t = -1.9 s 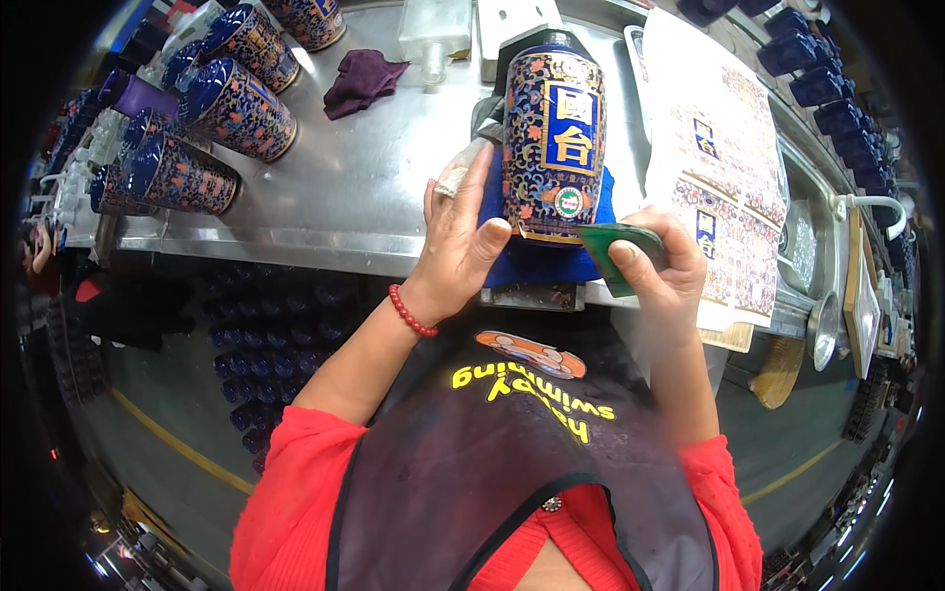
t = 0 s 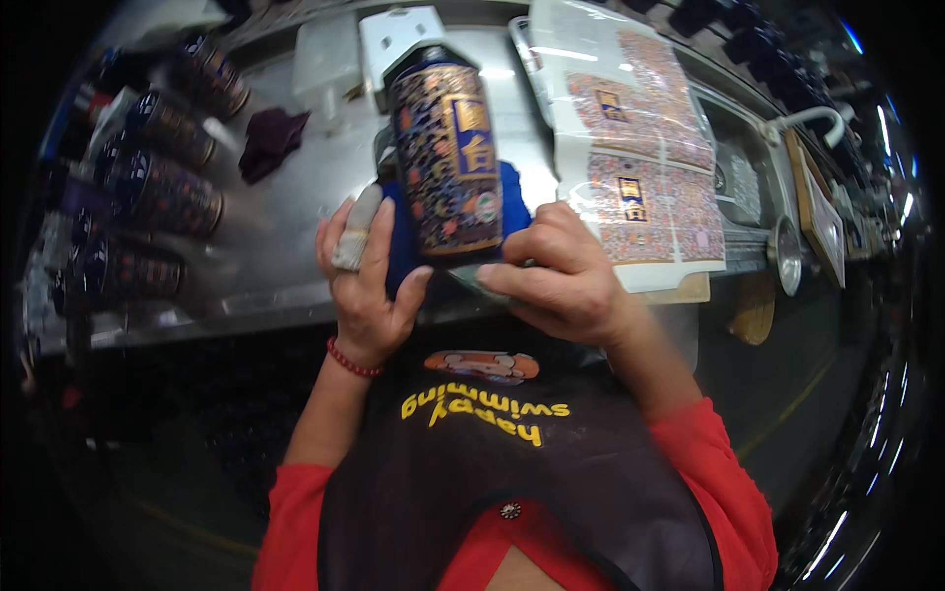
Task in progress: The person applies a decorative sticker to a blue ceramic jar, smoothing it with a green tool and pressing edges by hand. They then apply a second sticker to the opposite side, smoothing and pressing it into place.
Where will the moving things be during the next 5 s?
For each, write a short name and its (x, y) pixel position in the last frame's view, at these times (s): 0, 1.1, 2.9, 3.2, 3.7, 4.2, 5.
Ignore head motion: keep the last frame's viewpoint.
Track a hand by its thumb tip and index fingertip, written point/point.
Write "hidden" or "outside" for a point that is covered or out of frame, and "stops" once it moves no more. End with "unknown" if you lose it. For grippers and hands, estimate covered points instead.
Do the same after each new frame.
green squeegee card: (484, 281) (532, 245) (531, 231) (533, 232) (535, 235) (532, 235) (468, 185)
left hand: (428, 266)/(388, 206) (441, 229)/(395, 156) (439, 194)/(393, 139) (486, 224)/(410, 118) (472, 175)/(405, 85) (461, 205)/(421, 97) (475, 258)/(419, 157)
right hand: (506, 291)/(491, 277) (524, 250)/(521, 226) (523, 239)/(525, 210) (524, 240)/(528, 209) (523, 239)/(527, 210) (524, 236)/(524, 210) (484, 184)/(467, 163)

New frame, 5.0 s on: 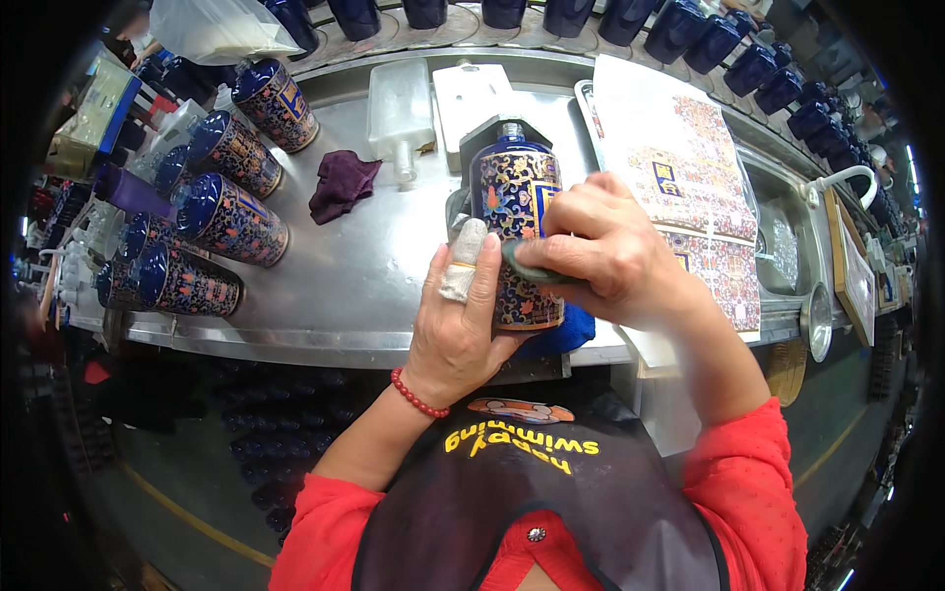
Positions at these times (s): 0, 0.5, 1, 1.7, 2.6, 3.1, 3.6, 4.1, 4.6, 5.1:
green squeegee card: (537, 264) (548, 163) (561, 324) (558, 316) (545, 349) (543, 346) (598, 322) (570, 324) (586, 321) (584, 316)
left hand: (534, 327)/(496, 235) (529, 329)/(473, 238) (531, 330)/(466, 235) (497, 310)/(465, 221) (514, 327)/(467, 232) (521, 320)/(481, 224) (528, 334)/(464, 228) (507, 313)/(460, 229) (524, 332)/(471, 244) (513, 366)/(510, 315)
right hand: (552, 264)/(540, 244) (531, 198)/(546, 182) (552, 307)/(550, 287) (580, 328)/(568, 307) (567, 352)/(555, 339) (561, 362)/(547, 345) (579, 325)/(589, 306) (569, 330)/(572, 312) (577, 315)/(577, 299) (577, 302)/(575, 294)

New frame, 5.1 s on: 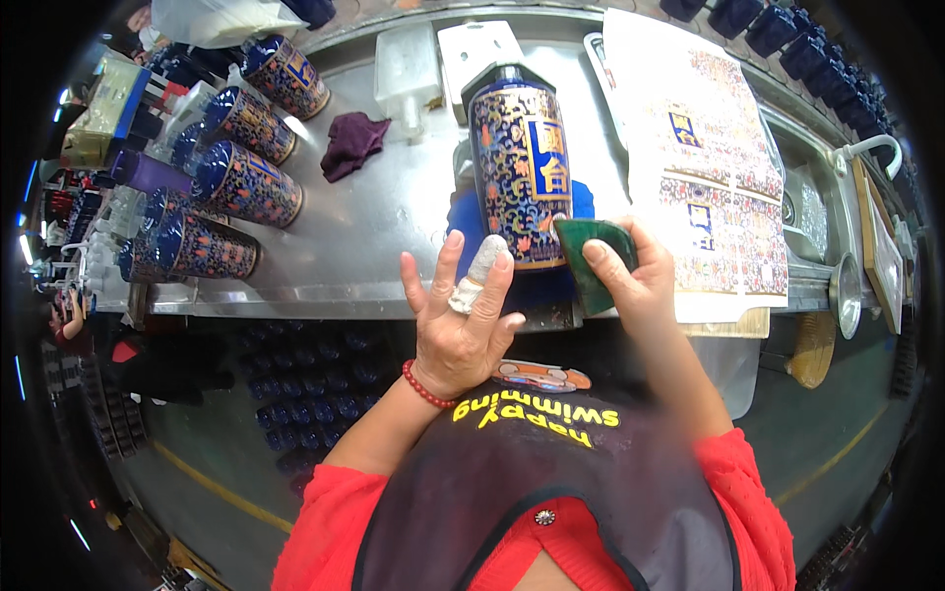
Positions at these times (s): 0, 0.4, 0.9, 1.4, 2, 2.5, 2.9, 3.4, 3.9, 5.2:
blue ceramic jar with floral decal: (521, 170) (520, 172) (522, 179) (513, 183) (520, 180) (520, 179) (521, 181) (520, 177) (499, 157) (498, 174)
green squeegee card: (595, 262) (606, 248) (611, 212) (596, 116) (603, 163) (575, 114) (607, 157) (564, 136) (502, 243) (573, 153)
left hand: (521, 314)/(515, 258) (541, 224)/(527, 136) (537, 178)/(538, 100) (536, 282)/(500, 175) (530, 207)/(514, 101) (513, 188)/(491, 99) (535, 164)/(537, 91) (518, 234)/(508, 161) (523, 277)/(472, 186) (525, 269)/(455, 181)
right hand: (587, 247)/(586, 239) (598, 235)/(602, 230) (606, 193)/(609, 187) (581, 87)/(583, 90) (600, 133)/(593, 131) (568, 82)/(562, 85) (607, 127)/(605, 124) (541, 118)/(541, 99) (511, 222)/(513, 205) (569, 144)/(575, 130)

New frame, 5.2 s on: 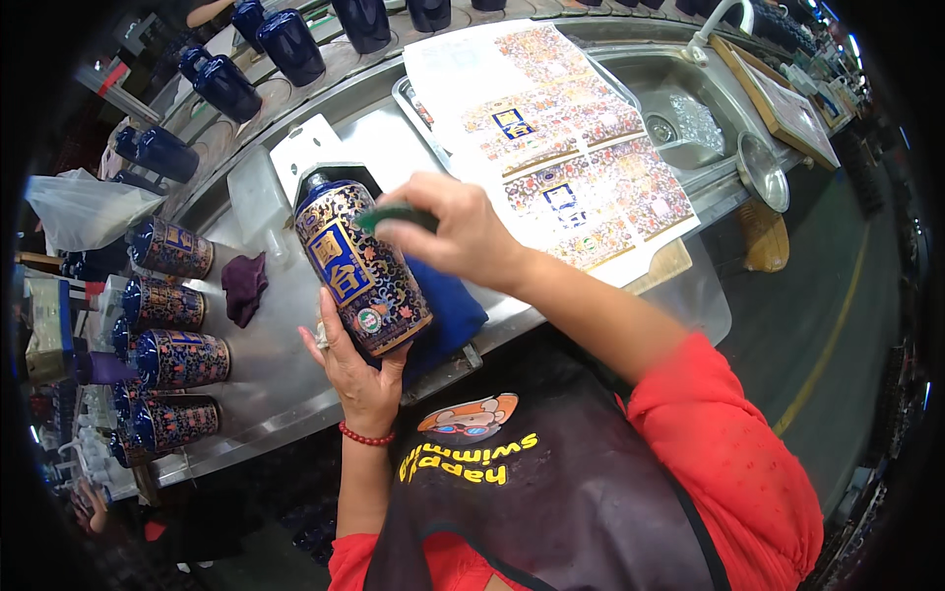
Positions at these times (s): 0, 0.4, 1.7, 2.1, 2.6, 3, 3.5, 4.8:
green squeegee card: (394, 222) (453, 256) (489, 246) (446, 251) (455, 275) stops
left hand: (413, 336)/(320, 293) (409, 338)/(324, 293) (415, 331)/(330, 292) (425, 329)/(319, 282) (420, 334)/(334, 287) (422, 359)/(327, 272) (415, 325)/(340, 229) (204, 353)/(257, 222)
right hand: (385, 218)/(388, 200) (450, 231)/(456, 202) (478, 230)/(480, 207) (424, 244)/(426, 218) (441, 267)/(443, 238) (438, 273)/(439, 244) (441, 275)/(442, 245) (448, 273)/(443, 240)

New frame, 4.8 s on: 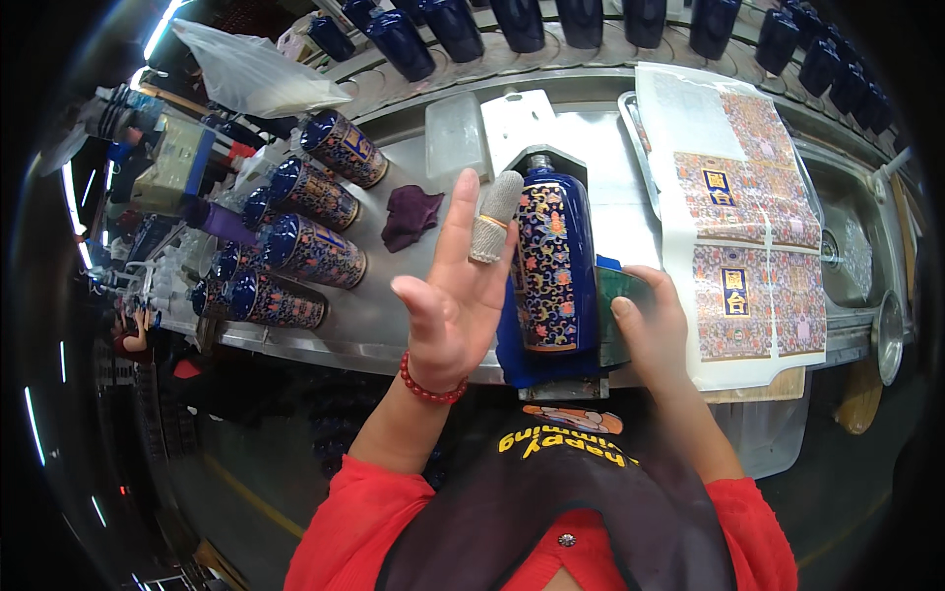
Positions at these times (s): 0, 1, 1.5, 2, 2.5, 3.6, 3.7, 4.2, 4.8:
left hand: (390, 286)/(474, 175) (407, 442)/(456, 243) (388, 417)/(535, 294) (496, 416)/(536, 288) (510, 406)/(532, 286) (544, 394)/(473, 284) (548, 398)/(479, 289) (555, 409)/(486, 300) (542, 433)/(489, 293)
right hand: (619, 303)/(627, 270) (519, 366)/(524, 362) (540, 386)/(528, 384) (551, 382)/(551, 382) (553, 373)/(551, 381) (552, 343)/(551, 347) (553, 342)/(551, 348) (556, 351)/(565, 363) (559, 349)/(559, 351)

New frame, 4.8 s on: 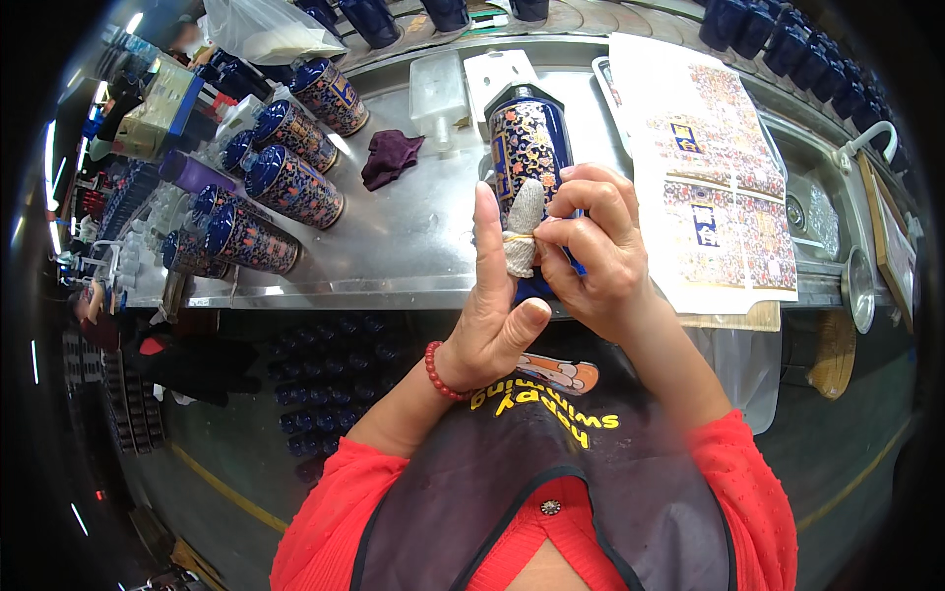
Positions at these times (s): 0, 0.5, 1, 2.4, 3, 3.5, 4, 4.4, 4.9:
green squeegee card: hidden hidden hidden (645, 329) (643, 346) stops
left hand: (542, 306)/(480, 187) (556, 327)/(488, 196) (549, 331)/(486, 194) (622, 303)/(660, 262) (634, 312)/(674, 281) (656, 299)/(651, 287) (649, 297)/(655, 293) stops
right hand: (548, 242)/(550, 235) (544, 240)/(549, 234) (551, 243)/(549, 237) (658, 248)/(620, 251) (666, 272)/(627, 264) (661, 288)/(604, 270) (662, 294)/(616, 271) (660, 292)/(613, 269) (648, 288)/(612, 271)

